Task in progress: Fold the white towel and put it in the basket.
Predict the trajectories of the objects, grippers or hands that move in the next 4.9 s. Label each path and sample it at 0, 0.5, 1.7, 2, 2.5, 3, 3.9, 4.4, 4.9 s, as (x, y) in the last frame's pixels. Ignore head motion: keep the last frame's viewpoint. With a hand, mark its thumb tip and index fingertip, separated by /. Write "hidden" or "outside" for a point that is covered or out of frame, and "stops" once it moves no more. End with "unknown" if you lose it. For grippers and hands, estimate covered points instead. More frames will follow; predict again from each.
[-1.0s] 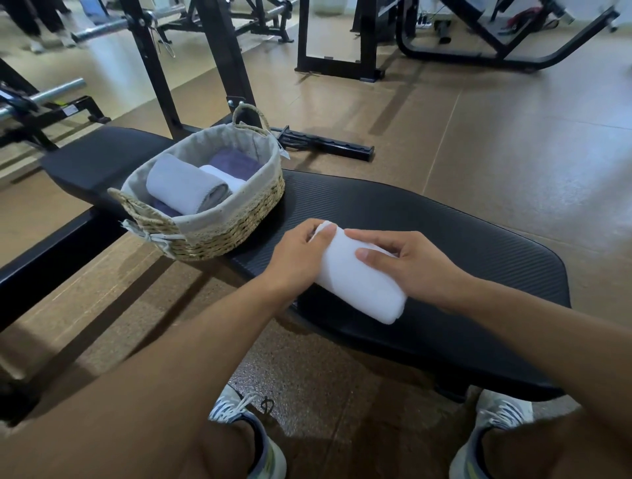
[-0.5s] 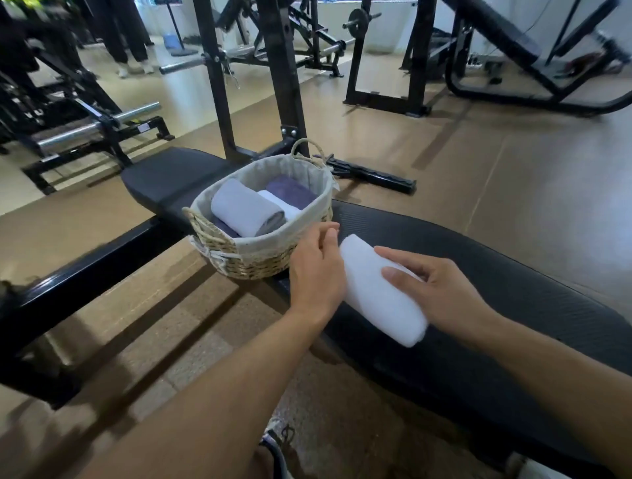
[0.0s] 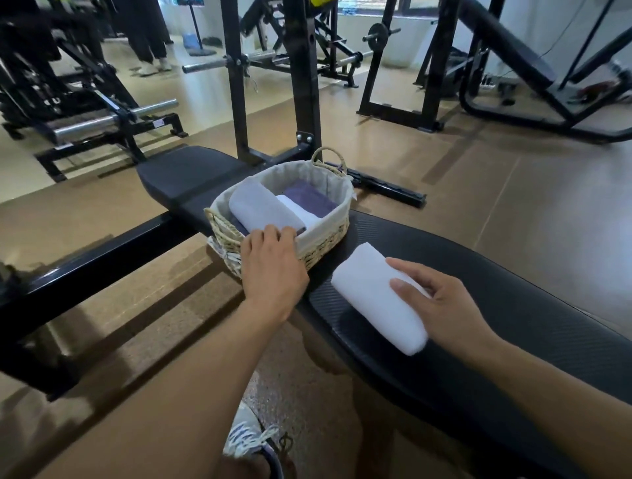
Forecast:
folded white towel: (381, 298) (401, 223) (388, 249) (383, 248) (404, 250) (389, 246) (393, 244) (404, 247) (404, 247)
cloth-lined wicker basket of towels: (282, 219) (336, 255) (372, 269) (372, 269) (372, 269) (372, 269) (372, 269) (372, 269) (362, 249)
left hand: (293, 255)/(290, 235) (347, 291)/(352, 284) (380, 250)/(366, 218) (371, 249)/(363, 223) (388, 233)/(381, 212) (384, 265)/(375, 231) (400, 267)/(378, 229) (412, 301)/(394, 233) (373, 291)/(345, 235)
right hand: (395, 280)/(387, 258) (424, 204)/(424, 180) (388, 255)/(395, 224) (379, 255)/(383, 224) (403, 239)/(402, 223) (390, 282)/(397, 228) (408, 277)/(404, 238) (431, 235)/(451, 240) (383, 274)/(388, 264)

